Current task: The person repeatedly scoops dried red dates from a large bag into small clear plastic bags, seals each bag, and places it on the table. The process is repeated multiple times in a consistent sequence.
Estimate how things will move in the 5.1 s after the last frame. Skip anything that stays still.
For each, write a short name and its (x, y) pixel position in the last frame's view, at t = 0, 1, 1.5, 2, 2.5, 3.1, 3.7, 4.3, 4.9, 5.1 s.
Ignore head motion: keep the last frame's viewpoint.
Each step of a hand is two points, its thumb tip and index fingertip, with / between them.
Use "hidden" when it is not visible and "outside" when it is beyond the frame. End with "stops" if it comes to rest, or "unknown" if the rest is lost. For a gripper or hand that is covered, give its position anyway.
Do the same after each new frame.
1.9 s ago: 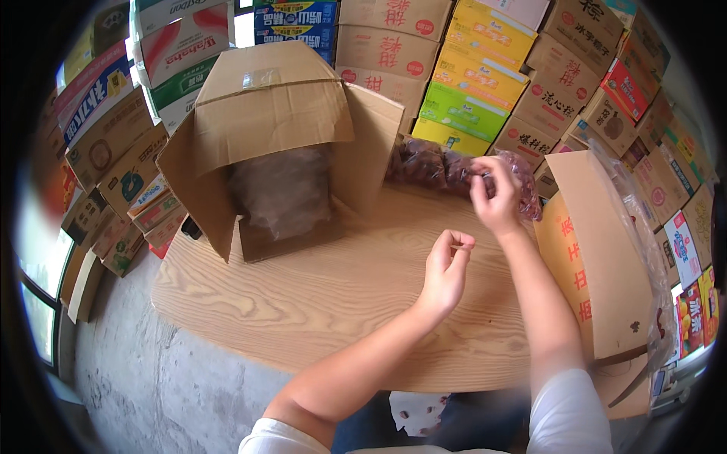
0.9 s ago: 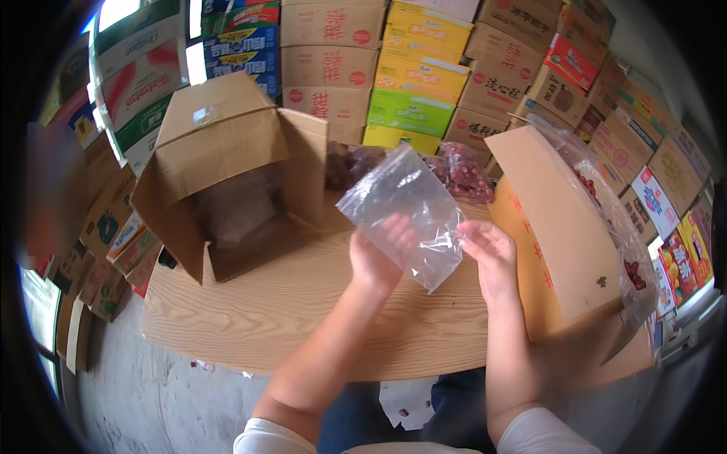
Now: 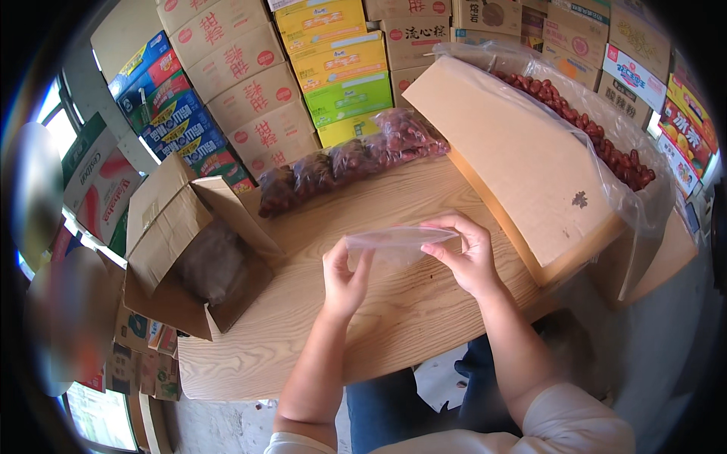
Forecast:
small clear plastic zip bag: (398, 243) (394, 250) (393, 248) (381, 221) (389, 235) stops
left hand: (371, 246)/(377, 238) (377, 267)/(379, 242) (351, 242)/(362, 231) (334, 246)/(326, 220) (342, 250)/(348, 222) (343, 254)/(352, 226) (345, 252)/(353, 226) stops
right hand: (423, 243)/(425, 230) (421, 248)/(436, 244) (409, 275)/(410, 223) (631, 214)/(644, 175) (540, 73)/(543, 62) (537, 112)/(549, 94) (538, 120)/(553, 107) (535, 131)/(545, 131) (541, 138)/(545, 138) (543, 140)/(554, 148)

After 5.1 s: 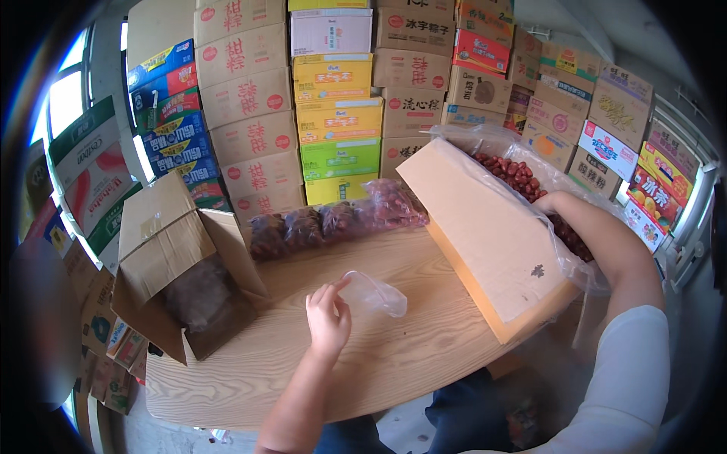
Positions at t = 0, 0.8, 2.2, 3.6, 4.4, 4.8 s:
left hand: (336, 304)/(347, 281) (343, 303)/(355, 281) (375, 322)/(359, 299) (383, 330)/(365, 306) stops
right hand: (514, 218)/(523, 225) (534, 223)/(535, 228) (540, 253)/(523, 221) (520, 210)/(508, 210) (518, 212)/(507, 216) (519, 214)/(509, 216)

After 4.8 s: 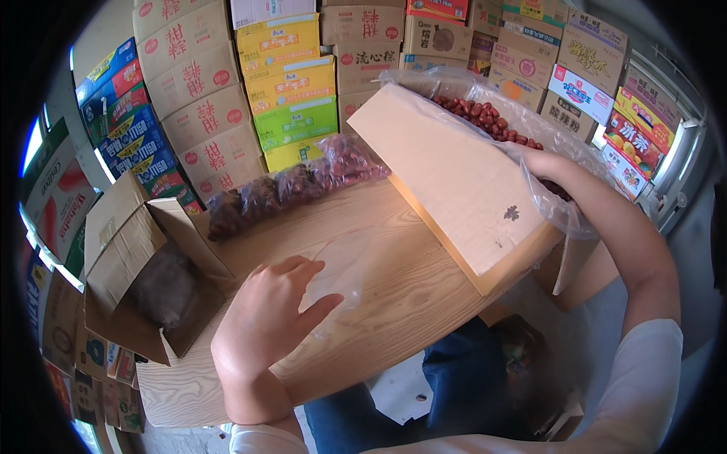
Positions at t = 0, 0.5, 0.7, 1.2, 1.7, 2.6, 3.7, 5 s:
right hand: (487, 155)/(476, 158) (486, 158)/(481, 159) (483, 154)/(476, 160) (484, 151)/(477, 156) (495, 167)/(495, 169) (527, 186)/(517, 169) (546, 209)/(514, 164) (533, 196)/(509, 163)

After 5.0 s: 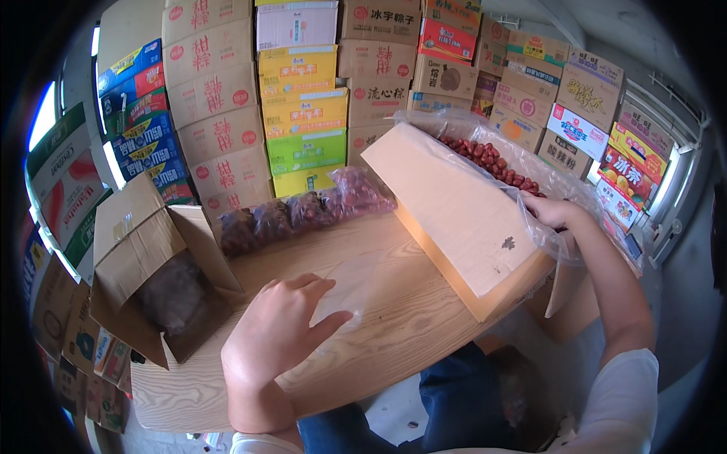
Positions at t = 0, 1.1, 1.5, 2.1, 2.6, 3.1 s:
small clear plastic zip bag: (346, 291) (356, 330) (356, 330) (367, 317) (370, 310) (367, 280)
handful of dried red dates: hidden hidden hidden hidden (528, 184) (480, 173)
left hand: (347, 316)/(327, 292) (328, 313)/(333, 302) (328, 313)/(334, 300) (325, 307)/(344, 289) (334, 295)/(353, 280) (330, 279)/(348, 256)
right hand: (525, 230)/(505, 200) (509, 202)/(499, 198) (507, 196)/(496, 201) (505, 194)/(498, 202) (519, 196)/(520, 183) (478, 157)/(465, 139)

